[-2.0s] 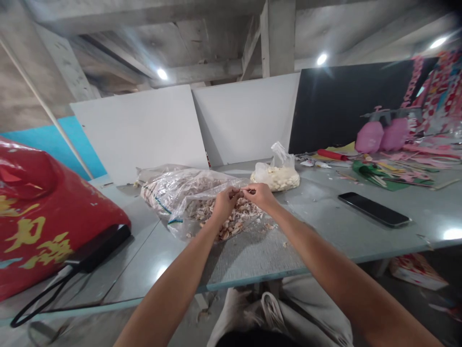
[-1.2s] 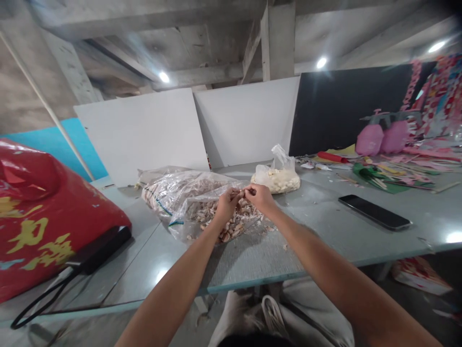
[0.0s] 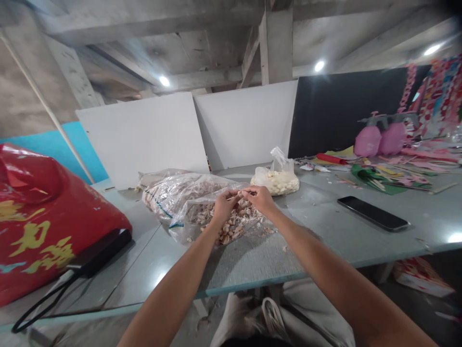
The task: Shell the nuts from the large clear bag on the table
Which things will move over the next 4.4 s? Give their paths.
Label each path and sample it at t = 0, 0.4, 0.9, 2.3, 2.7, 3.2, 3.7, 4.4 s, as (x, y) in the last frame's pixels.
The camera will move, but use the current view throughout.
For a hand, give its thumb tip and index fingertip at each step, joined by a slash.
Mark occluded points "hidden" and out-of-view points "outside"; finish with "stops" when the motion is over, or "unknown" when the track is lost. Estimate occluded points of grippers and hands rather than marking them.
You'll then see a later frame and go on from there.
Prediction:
right hand: (243, 193)/(239, 193) (242, 194)/(239, 195) (243, 194)/(242, 197) (243, 195)/(243, 196) (243, 195)/(242, 197) (243, 192)/(243, 195) (244, 191)/(242, 192) (243, 193)/(245, 200)

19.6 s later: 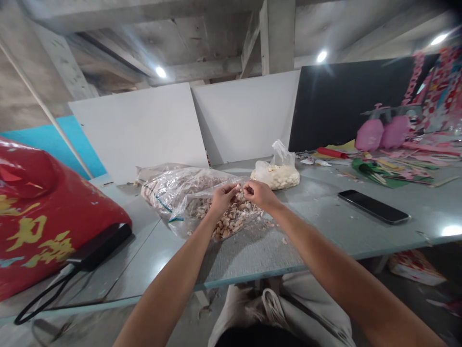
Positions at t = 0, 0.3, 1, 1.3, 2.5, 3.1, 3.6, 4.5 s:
right hand: (247, 192)/(245, 194) (248, 188)/(247, 190) (254, 181)/(251, 184) (245, 186)/(241, 187) (243, 189)/(239, 189) (246, 190)/(243, 191) (250, 187)/(244, 186) (245, 189)/(241, 190)

